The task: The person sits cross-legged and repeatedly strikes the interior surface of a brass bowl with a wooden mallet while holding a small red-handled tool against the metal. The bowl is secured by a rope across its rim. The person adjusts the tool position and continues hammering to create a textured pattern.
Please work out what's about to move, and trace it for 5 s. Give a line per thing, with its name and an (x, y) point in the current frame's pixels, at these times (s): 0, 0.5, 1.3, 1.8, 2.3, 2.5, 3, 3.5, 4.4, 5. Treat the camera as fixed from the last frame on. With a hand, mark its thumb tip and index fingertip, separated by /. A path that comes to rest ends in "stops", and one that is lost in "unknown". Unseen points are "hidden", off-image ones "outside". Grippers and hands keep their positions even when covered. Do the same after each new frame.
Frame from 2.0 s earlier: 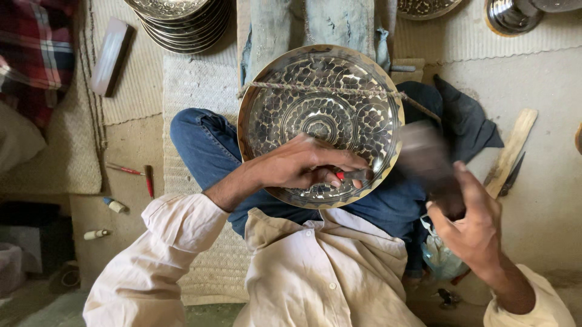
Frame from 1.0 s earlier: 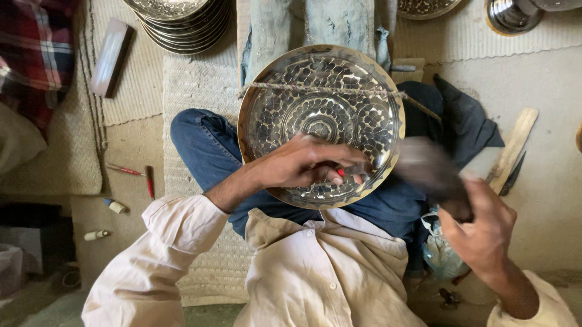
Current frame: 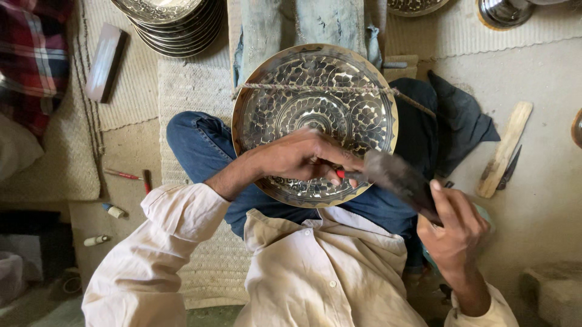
dark wooden mallet: (405, 184) (453, 189) (436, 184) (440, 182) (515, 213) (412, 170) (421, 136) (408, 130) (390, 131) (392, 109)
small red-handled chisel: (349, 174) (352, 176) (353, 177) (353, 174) (355, 168) (351, 163) (308, 157) (311, 155) stops
left hand: (336, 176)/(366, 168) (335, 179)/(366, 169) (331, 174)/(369, 168) (335, 177)/(372, 167) (329, 166)/(369, 159) (333, 165)/(367, 153) (317, 168)/(307, 141) (318, 167)/(310, 139) (320, 167)/(313, 139) (320, 167)/(315, 135)
right hand: (425, 208)/(448, 187) (419, 206)/(442, 180) (429, 201)/(446, 181) (432, 202)/(453, 171) (448, 197)/(494, 185) (427, 196)/(445, 172) (407, 174)/(430, 135) (421, 153)/(391, 106) (435, 149)/(395, 94) (434, 152)/(397, 92)

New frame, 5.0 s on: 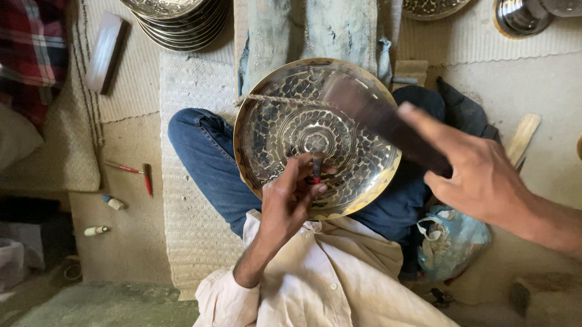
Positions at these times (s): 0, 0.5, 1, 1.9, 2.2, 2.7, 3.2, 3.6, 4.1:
dark wooden mallet: (396, 130) (408, 154) (398, 131) (409, 153) (405, 156) (447, 133) (447, 238) (409, 228) (497, 259)
small red-handled chisel: (316, 172) (315, 172) (315, 172) (314, 172) (309, 171) (335, 172) (352, 203) (350, 205) (355, 197)
left hand: (321, 184)/(318, 154) (320, 184)/(318, 155) (318, 184)/(319, 156) (319, 182)/(314, 159) (317, 179)/(313, 157) (331, 188)/(347, 150) (336, 202)/(373, 200) (333, 209)/(371, 204) (332, 196)/(373, 190)
right hand: (434, 175)/(402, 115) (442, 171)/(393, 132) (435, 167)/(395, 120) (431, 165)/(389, 111) (443, 173)/(393, 131) (436, 211)/(477, 127) (413, 249)/(446, 242) (413, 246)/(434, 237) (427, 248)/(489, 242)

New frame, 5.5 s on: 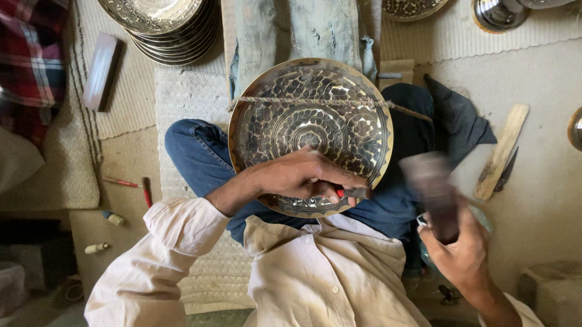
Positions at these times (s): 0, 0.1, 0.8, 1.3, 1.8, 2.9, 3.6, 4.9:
dark wooden mallet: (434, 195) (410, 196) (406, 196) (482, 201) (394, 202) (404, 185) (436, 177) (455, 181)
left hand: (334, 195)/(367, 184) (328, 191)/(369, 184) (329, 190)/(371, 180) (336, 197)/(368, 180) (324, 194)/(364, 188) (333, 191)/(353, 181) (332, 192)/(362, 175) (332, 195)/(363, 180)
right hand: (426, 226)/(448, 188) (422, 231)/(435, 199) (422, 224)/(433, 195) (417, 219)/(483, 199) (414, 230)/(423, 199) (432, 218)/(432, 179) (429, 215)/(442, 179) (427, 215)/(454, 181)

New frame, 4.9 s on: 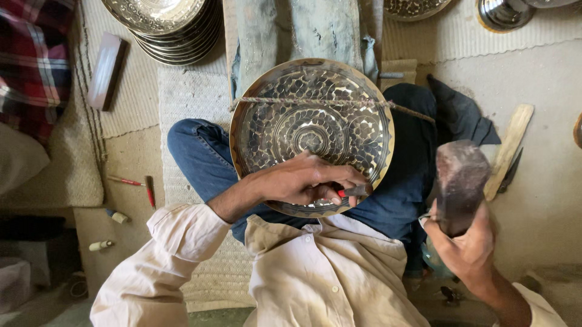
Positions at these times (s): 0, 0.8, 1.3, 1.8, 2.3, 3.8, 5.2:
dark wooden mallet: (459, 186) (452, 181) (444, 205) (419, 195) (422, 196) (462, 199) (412, 191)
small red-handled chisel: (351, 192) (344, 182) (348, 193) (350, 190) (350, 193) (350, 196) (351, 190)
left hand: (335, 199)/(366, 184) (341, 191)/(365, 172) (328, 192)/(365, 185) (338, 197)/(365, 183) (334, 197)/(365, 184) (316, 191)/(365, 189) (342, 198)/(372, 181)
right hand: (430, 219)/(458, 186) (406, 213)/(433, 200) (437, 227)/(478, 215) (421, 226)/(440, 197) (427, 225)/(446, 193) (437, 224)/(454, 199) (423, 223)/(438, 194)

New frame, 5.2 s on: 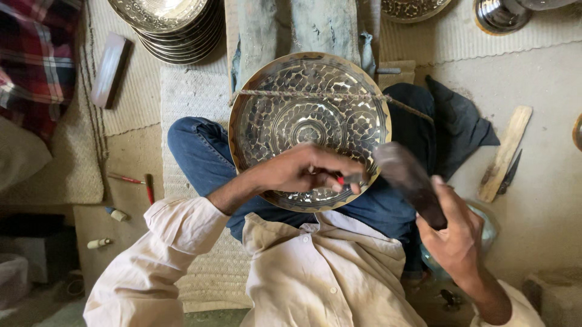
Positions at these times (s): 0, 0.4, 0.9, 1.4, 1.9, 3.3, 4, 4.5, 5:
dark wooden mallet: (412, 184) (441, 172) (475, 188) (513, 212) (453, 169) (457, 165) (429, 173) (413, 176) (414, 145)
small red-handled chisel: (349, 180) (353, 181) (356, 182) (354, 174) (355, 174) (356, 175) (357, 176) (353, 174) (309, 164)
left hand: (340, 189)/(371, 170) (341, 184)/(374, 170) (330, 181)/(371, 172) (344, 187)/(369, 165) (345, 189)/(366, 162) (345, 189)/(367, 162) (344, 188)/(369, 164) (340, 183)/(367, 162) (319, 177)/(304, 144)
right hand: (423, 216)/(439, 187) (404, 207)/(442, 182) (435, 215)/(435, 206) (452, 217)/(536, 200) (430, 210)/(463, 169) (437, 202)/(456, 171) (436, 208)/(453, 173) (434, 206)/(442, 173) (400, 182)/(423, 143)

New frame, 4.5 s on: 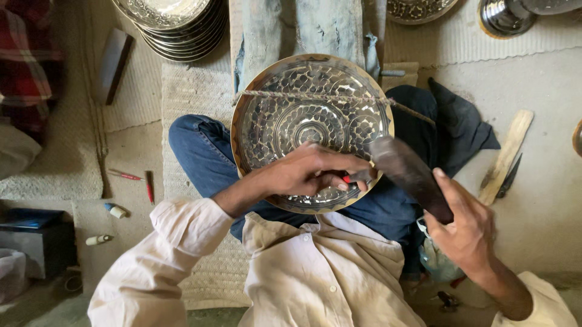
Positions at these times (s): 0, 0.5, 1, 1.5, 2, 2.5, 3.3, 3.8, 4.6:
dark wooden mallet: (414, 179) (416, 149) (400, 127) (401, 140) (397, 114) (411, 151) (393, 127) (409, 146) (394, 122)
small red-handled chisel: (356, 176) (312, 166) (318, 164) stops
left hand: (343, 186)/(370, 166) (321, 179)/(307, 146) (322, 175)/(317, 144) (323, 174)/(317, 143) (323, 175)/(320, 143) (326, 177)/(323, 144) (323, 176)/(321, 146) stops
right hand: (434, 209)/(443, 177) (402, 185)/(425, 147) (429, 161)/(433, 103) (433, 163)/(393, 120) (431, 168)/(397, 115) (431, 167)/(403, 121) (427, 161)/(399, 107) (437, 156)/(393, 121) (436, 156)/(401, 105)

